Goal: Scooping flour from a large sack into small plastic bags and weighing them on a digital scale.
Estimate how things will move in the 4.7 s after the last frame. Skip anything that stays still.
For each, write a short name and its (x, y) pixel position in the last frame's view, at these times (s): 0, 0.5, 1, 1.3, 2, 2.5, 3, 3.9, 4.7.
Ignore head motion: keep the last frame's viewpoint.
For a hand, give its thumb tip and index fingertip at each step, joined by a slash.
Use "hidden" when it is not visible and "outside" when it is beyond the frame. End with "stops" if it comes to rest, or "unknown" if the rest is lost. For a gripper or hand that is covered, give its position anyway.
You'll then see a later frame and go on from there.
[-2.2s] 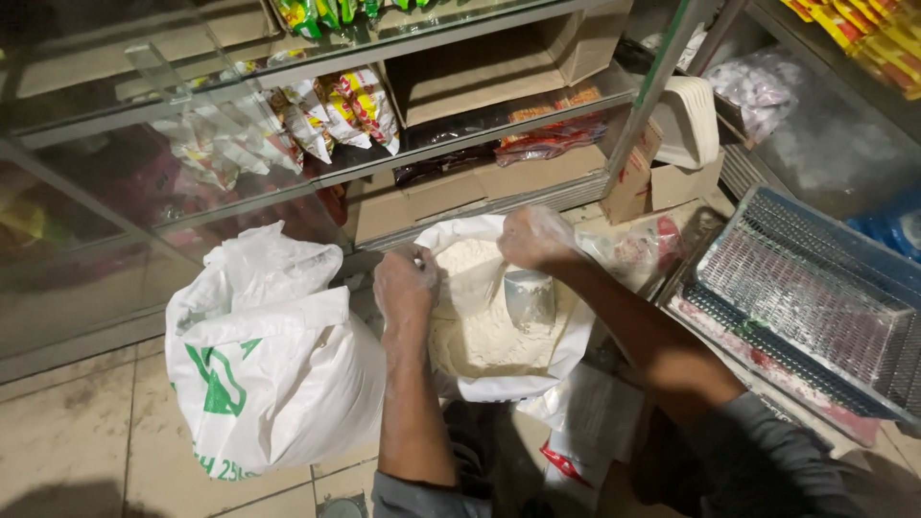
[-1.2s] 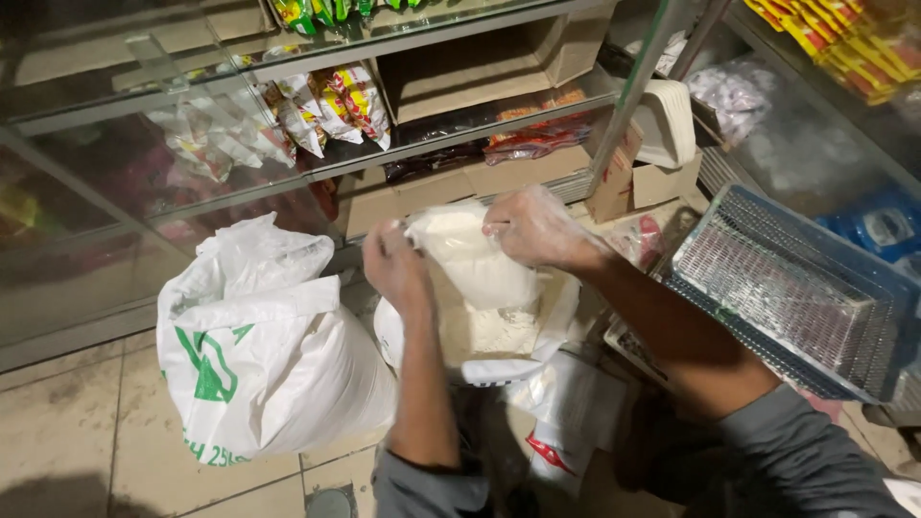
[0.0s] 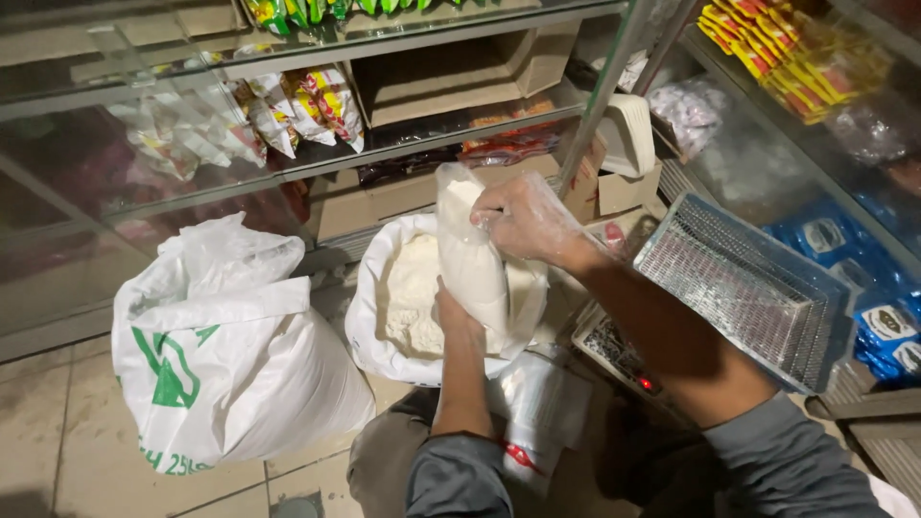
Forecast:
small clear plastic bag of flour: (472, 256) (479, 250) (476, 244) (468, 247) (509, 241) (707, 241) (764, 306) (730, 323) (750, 318)
left hand: (433, 267)/(444, 276) (426, 268)/(451, 275) (436, 268)/(451, 261) (419, 271)/(452, 252) (464, 168)/(456, 184) (655, 159)/(662, 168) (734, 249)/(725, 254) (712, 284)/(695, 296) (719, 292)/(698, 272)
right hand: (481, 222)/(480, 232) (484, 216)/(487, 225) (475, 215)/(485, 224) (473, 215)/(476, 221) (528, 199)/(533, 209) (773, 219)/(776, 230) (879, 337)/(838, 329) (757, 315)/(760, 327) (821, 304)/(812, 300)

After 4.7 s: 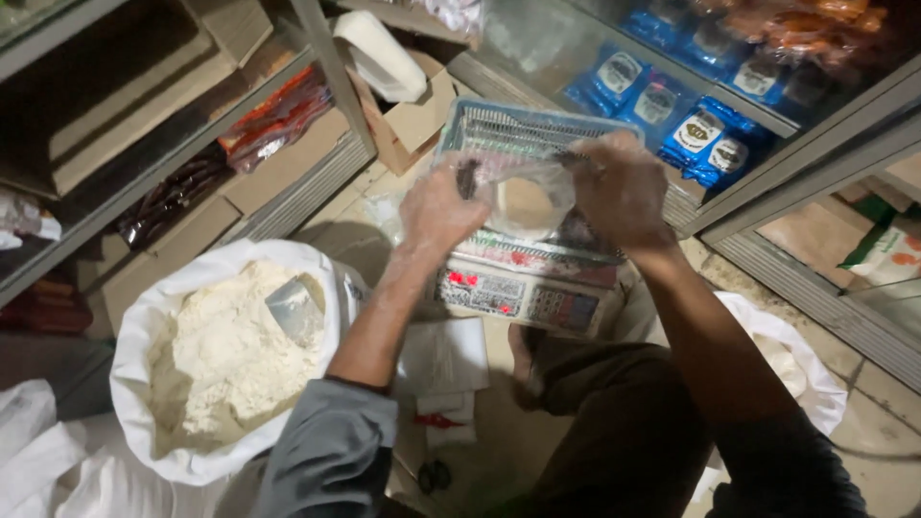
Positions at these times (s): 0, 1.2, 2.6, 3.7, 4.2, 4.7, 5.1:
small clear plastic bag of flour: (524, 201) (490, 193) (490, 193) (521, 209) (530, 202) (524, 202) (515, 193)
metal flour scoop: (295, 307) (314, 300) (208, 310) (557, 181) (548, 190) (530, 161) (535, 157)
left hand: (486, 190)/(468, 175) (198, 317)/(188, 308) (113, 280)/(157, 281) (484, 203)/(490, 193) (515, 188)/(510, 181) (506, 222)/(507, 190) (495, 231)/(505, 233)
right hand: (574, 155)/(567, 154) (337, 278)/(342, 276) (266, 269)/(270, 274) (591, 151)/(602, 138) (569, 154)/(558, 193) (547, 147)/(554, 129) (533, 161)/(546, 144)

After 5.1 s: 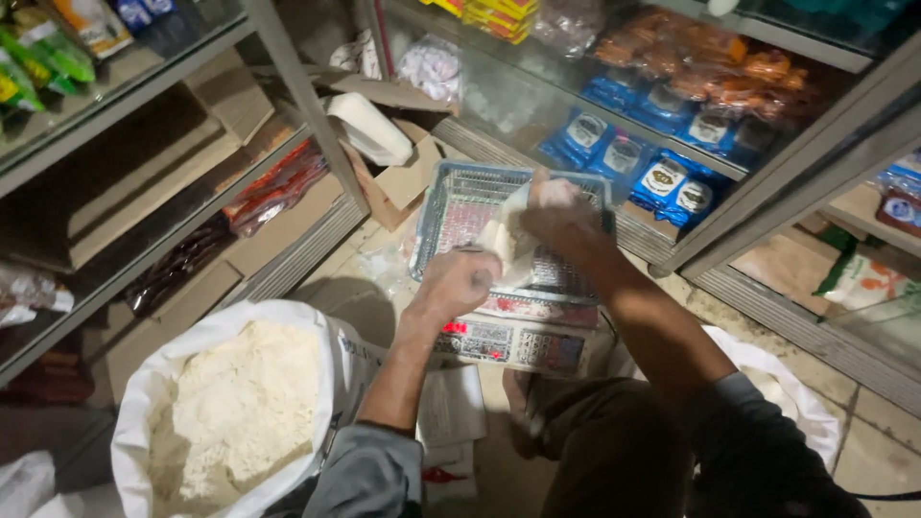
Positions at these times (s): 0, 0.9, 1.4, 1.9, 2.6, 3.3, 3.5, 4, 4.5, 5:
small clear plastic bag of flour: (507, 245) (503, 252) (503, 252) (503, 252) (503, 252) (503, 252) (503, 252) (502, 262) (496, 263) (490, 254)
metal flour scoop: (524, 211) (555, 228) (563, 221) (358, 282) (260, 364) (543, 208) (564, 213) (525, 240) (539, 236) (570, 225)
left hand: (489, 280)/(499, 282) (354, 274)/(336, 254) (300, 290)/(312, 285) (224, 330)/(243, 325) (231, 385)/(229, 366) (390, 293)/(397, 279) (465, 281)/(470, 265) (491, 277)/(488, 257) (475, 279)/(472, 256) (340, 317)/(332, 283)
right hand: (523, 214)/(534, 198) (593, 223)/(590, 224) (588, 223)/(599, 215) (375, 268)/(384, 254) (298, 354)/(263, 343) (581, 216)/(583, 176) (599, 213)/(601, 177) (528, 216)/(554, 215) (555, 218)/(568, 197) (587, 233)/(601, 218)

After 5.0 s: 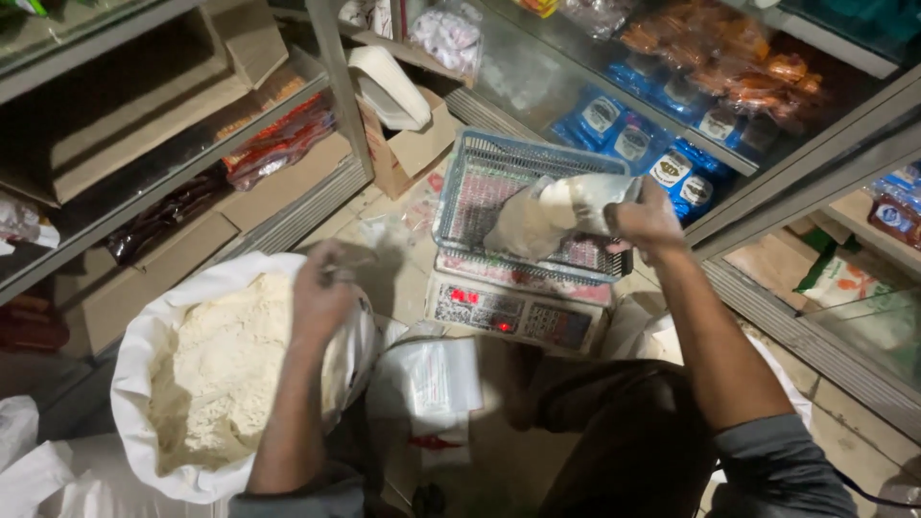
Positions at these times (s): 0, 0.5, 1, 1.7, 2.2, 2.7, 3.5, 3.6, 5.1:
metal flour scoop: (590, 200) (428, 215) (262, 303) (487, 171) (600, 181) (557, 208) (561, 211) (565, 206) (334, 253)
left hand: (360, 275)/(351, 241) (243, 297)/(233, 279) (216, 336)/(199, 313) (252, 303)/(244, 281) (356, 254)/(357, 241) (512, 245)/(506, 225) (480, 254)/(478, 223) (452, 247)/(453, 235) (214, 290)/(211, 279)
right hand: (608, 209)/(620, 195) (450, 219)/(473, 191) (295, 296)/(265, 289) (513, 194)/(525, 152) (628, 194)/(644, 155) (583, 197)/(593, 182) (583, 204)/(588, 185) (598, 220)/(600, 220) (368, 230)/(366, 220)

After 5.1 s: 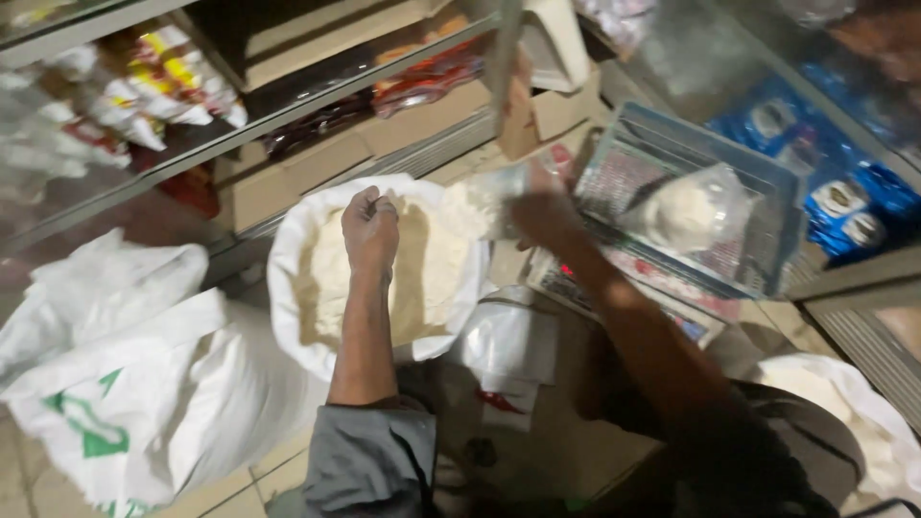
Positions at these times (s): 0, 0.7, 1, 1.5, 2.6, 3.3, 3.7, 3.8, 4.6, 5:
small clear plastic bag of flour: (688, 210) (688, 210) (688, 210) (679, 226) (712, 223) (716, 225) (683, 218) stops
metal flour scoop: (486, 201) (542, 184) (721, 173) (735, 217) (716, 227) (761, 230) (711, 203) (632, 195) (466, 217) (685, 191)
left hand: (384, 203)/(381, 193) (400, 196)/(391, 180) (482, 190)/(482, 182) (613, 203)/(620, 199) (642, 233)/(654, 204) (651, 219)/(672, 200) (592, 215)/(601, 195) (539, 209)/(552, 191) (383, 203)/(382, 182) (508, 206)/(515, 197)
right hand: (525, 189)/(528, 178) (560, 185)/(574, 176) (761, 188)/(781, 147) (774, 208)/(796, 198) (740, 218)/(735, 220) (791, 242)/(811, 234) (762, 208)/(755, 203) (657, 205)/(654, 190) (545, 182)/(522, 182) (718, 210)/(740, 174)

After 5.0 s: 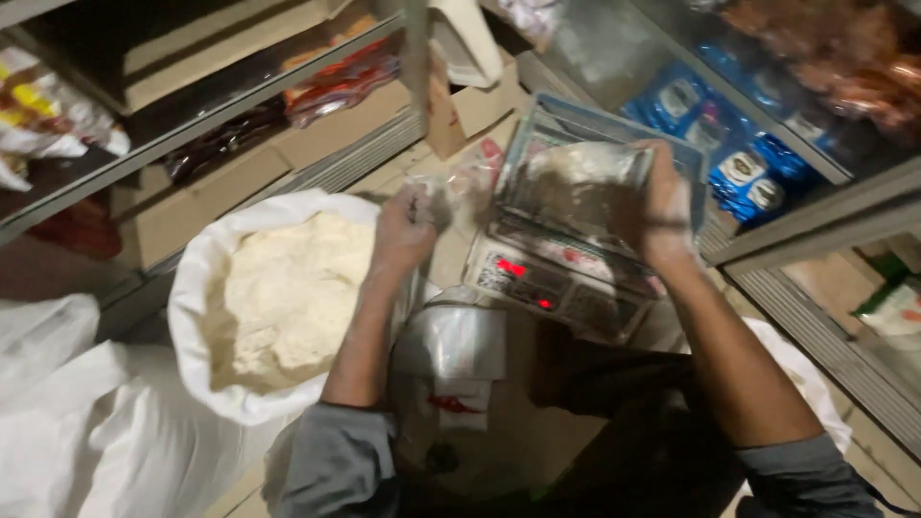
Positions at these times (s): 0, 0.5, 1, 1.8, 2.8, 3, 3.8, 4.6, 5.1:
small clear plastic bag of flour: (583, 204) (611, 206) (606, 200) (612, 203) (604, 193) (604, 193) (604, 193) (604, 193) (605, 211)
metal flour scoop: (587, 174) (653, 186) (633, 188) (657, 190) (532, 186) (451, 211) (388, 220) (620, 192) (615, 195)
left hand: (422, 212)/(428, 200) (573, 223)/(581, 211) (579, 222)/(577, 198) (555, 222)/(563, 181) (437, 209)/(451, 194) (370, 228)/(376, 205) (281, 239)/(265, 212) (565, 229)/(574, 208) (572, 217)/(553, 192)
right hand: (619, 188)/(632, 153) (685, 170)/(689, 170) (664, 162)/(649, 202) (655, 201)/(681, 177) (544, 187)/(571, 183) (483, 203)/(487, 185) (409, 205)/(411, 193) (637, 194)/(648, 161) (622, 208)/(631, 195)

